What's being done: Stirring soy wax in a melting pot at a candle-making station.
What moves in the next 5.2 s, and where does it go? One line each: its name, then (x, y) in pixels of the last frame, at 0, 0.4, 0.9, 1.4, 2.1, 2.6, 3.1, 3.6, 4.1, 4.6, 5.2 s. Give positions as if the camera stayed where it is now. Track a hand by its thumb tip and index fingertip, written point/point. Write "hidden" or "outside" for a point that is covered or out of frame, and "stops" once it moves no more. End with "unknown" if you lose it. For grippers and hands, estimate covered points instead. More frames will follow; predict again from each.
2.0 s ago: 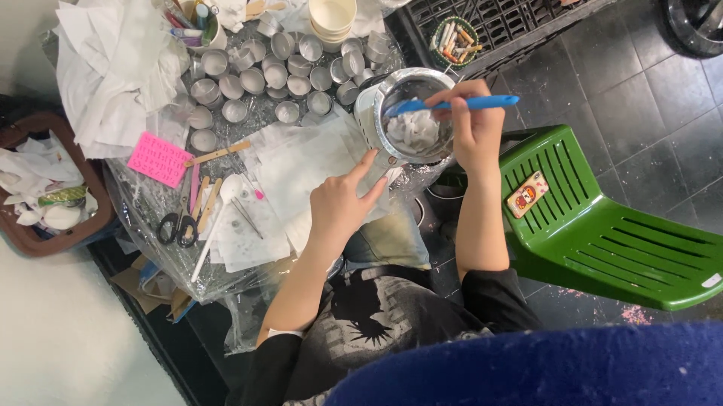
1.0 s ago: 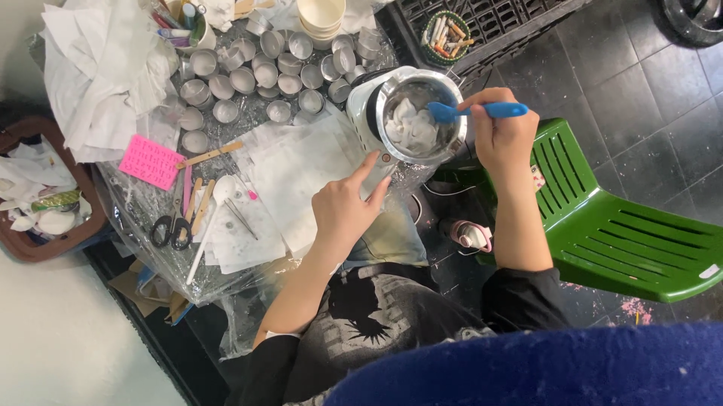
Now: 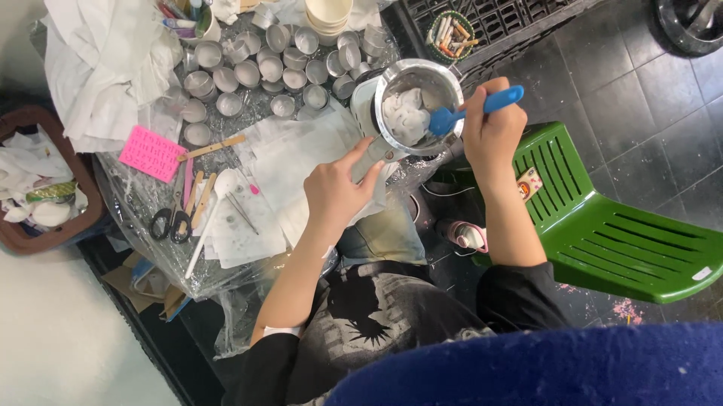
blue silicone spatula: (477, 109) (456, 139) (492, 144) (461, 125) (470, 122) (468, 120) (479, 119) (478, 121) (471, 131) (482, 128) (460, 143)
right hand: (478, 87)/(474, 100) (450, 115)/(444, 132) (505, 127)/(501, 129) (464, 109)/(463, 106) (475, 110)/(474, 109) (472, 109)/(471, 107) (484, 104)/(486, 105) (484, 105)/(485, 108) (477, 113)/(471, 118) (486, 114)/(485, 113) (463, 131)/(467, 128)

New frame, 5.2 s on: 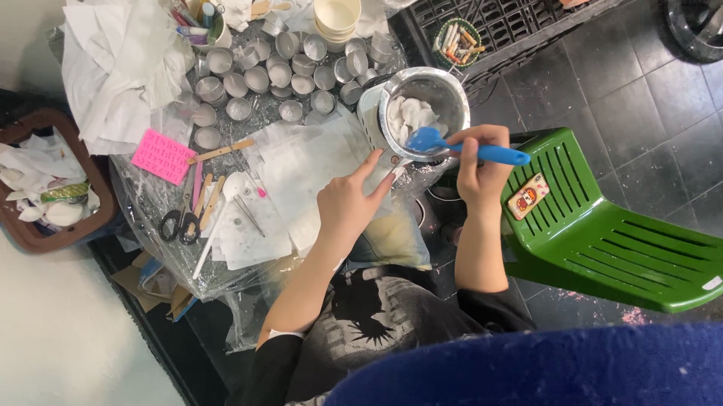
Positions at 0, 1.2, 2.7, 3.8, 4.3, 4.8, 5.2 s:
blue silicone spatula: (468, 149) (483, 152) (484, 127) (475, 124) (496, 138) (489, 115) (508, 139)
right hand: (471, 137)/(475, 134) (488, 154)/(490, 145) (481, 116)/(482, 117) (469, 116)/(471, 117) (503, 127)/(503, 130) (488, 99)/(492, 108) (519, 135)/(516, 130)

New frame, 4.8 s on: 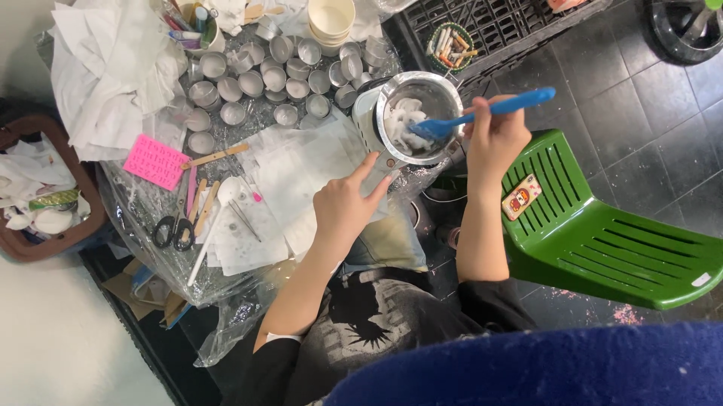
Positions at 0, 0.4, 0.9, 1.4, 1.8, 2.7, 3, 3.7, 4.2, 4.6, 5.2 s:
blue silicone spatula: (481, 114) (500, 138) (452, 132) (452, 125) (479, 111) (481, 111) (471, 108) (470, 126) (476, 140) (466, 140) (461, 146)
right hand: (481, 98)/(484, 107) (512, 134)/(509, 129) (452, 126)/(455, 126) (457, 118)/(452, 118) (474, 94)/(480, 105) (474, 106)/(479, 100) (460, 105)/(463, 104) (457, 105)/(469, 127) (472, 120)/(483, 124) (460, 127)/(471, 121) (448, 147)/(470, 130)

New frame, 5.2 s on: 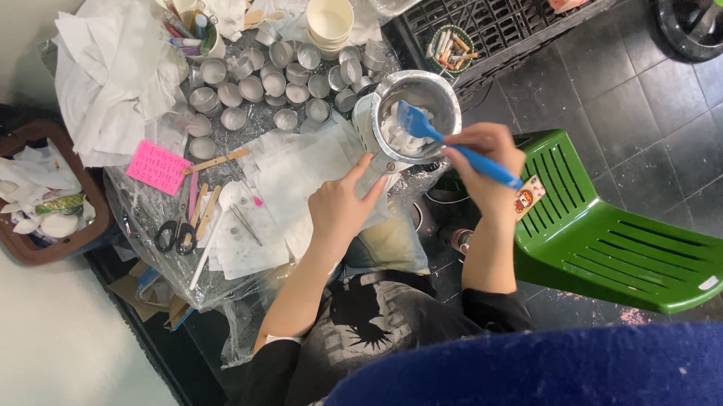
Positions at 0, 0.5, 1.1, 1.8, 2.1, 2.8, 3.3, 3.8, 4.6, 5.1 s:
blue silicone spatula: (459, 148) (465, 138) (458, 128) (459, 142) (435, 144) (439, 149) (453, 136) (481, 136) (462, 129) (491, 146)
right hand: (445, 149)/(468, 132) (454, 131)/(472, 124) (455, 107)/(464, 120) (455, 122)/(459, 130) (433, 124)/(438, 134) (436, 131)/(439, 138) (451, 122)/(456, 127) (469, 124)/(477, 125) (457, 123)/(458, 126) (503, 140)/(491, 145)

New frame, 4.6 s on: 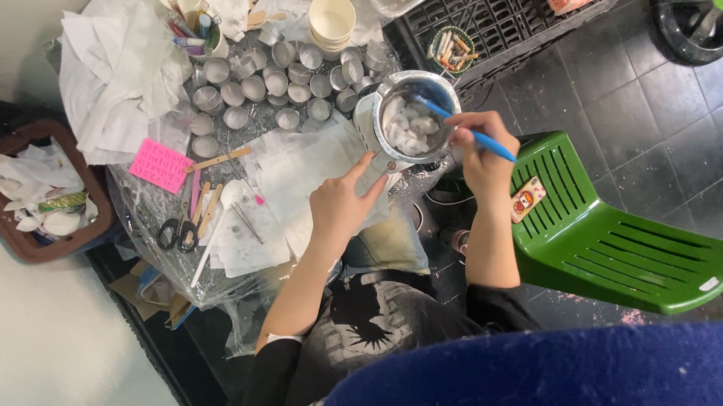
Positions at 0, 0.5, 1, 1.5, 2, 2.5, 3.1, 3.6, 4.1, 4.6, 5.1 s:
blue silicone spatula: (465, 129) (494, 146) (468, 134) (451, 136) (461, 142) (450, 139) (479, 140) (455, 145) (473, 142) (457, 135) (487, 135)
right hand: (461, 122)/(462, 125) (507, 140)/(495, 144) (476, 120)/(469, 129) (454, 126)/(448, 137) (468, 124)/(461, 138) (457, 124)/(447, 137) (491, 122)/(482, 138) (460, 138)/(450, 144) (482, 122)/(473, 137) (468, 131)/(458, 134) (505, 129)/(489, 132)

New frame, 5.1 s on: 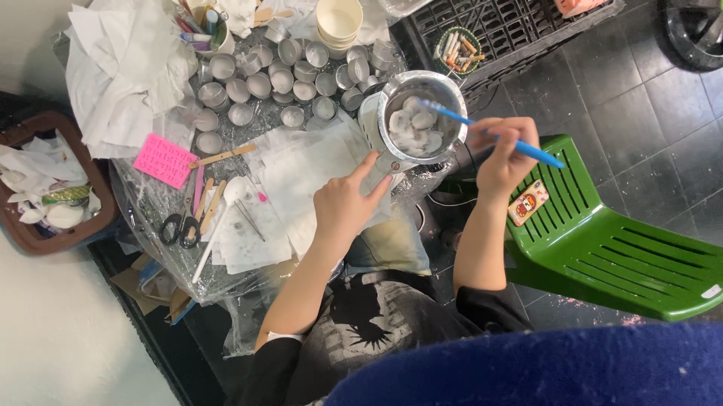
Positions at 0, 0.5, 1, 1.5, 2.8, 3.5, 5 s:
blue silicone spatula: (491, 133) (457, 139) (460, 138) (507, 150) (472, 136) (467, 129) (481, 149)
right hand: (510, 128)/(493, 131) (466, 137)/(457, 138) (465, 142)/(458, 139) (529, 139)/(505, 147) (480, 135)/(470, 135) (481, 133)/(466, 132) (503, 143)/(479, 145)

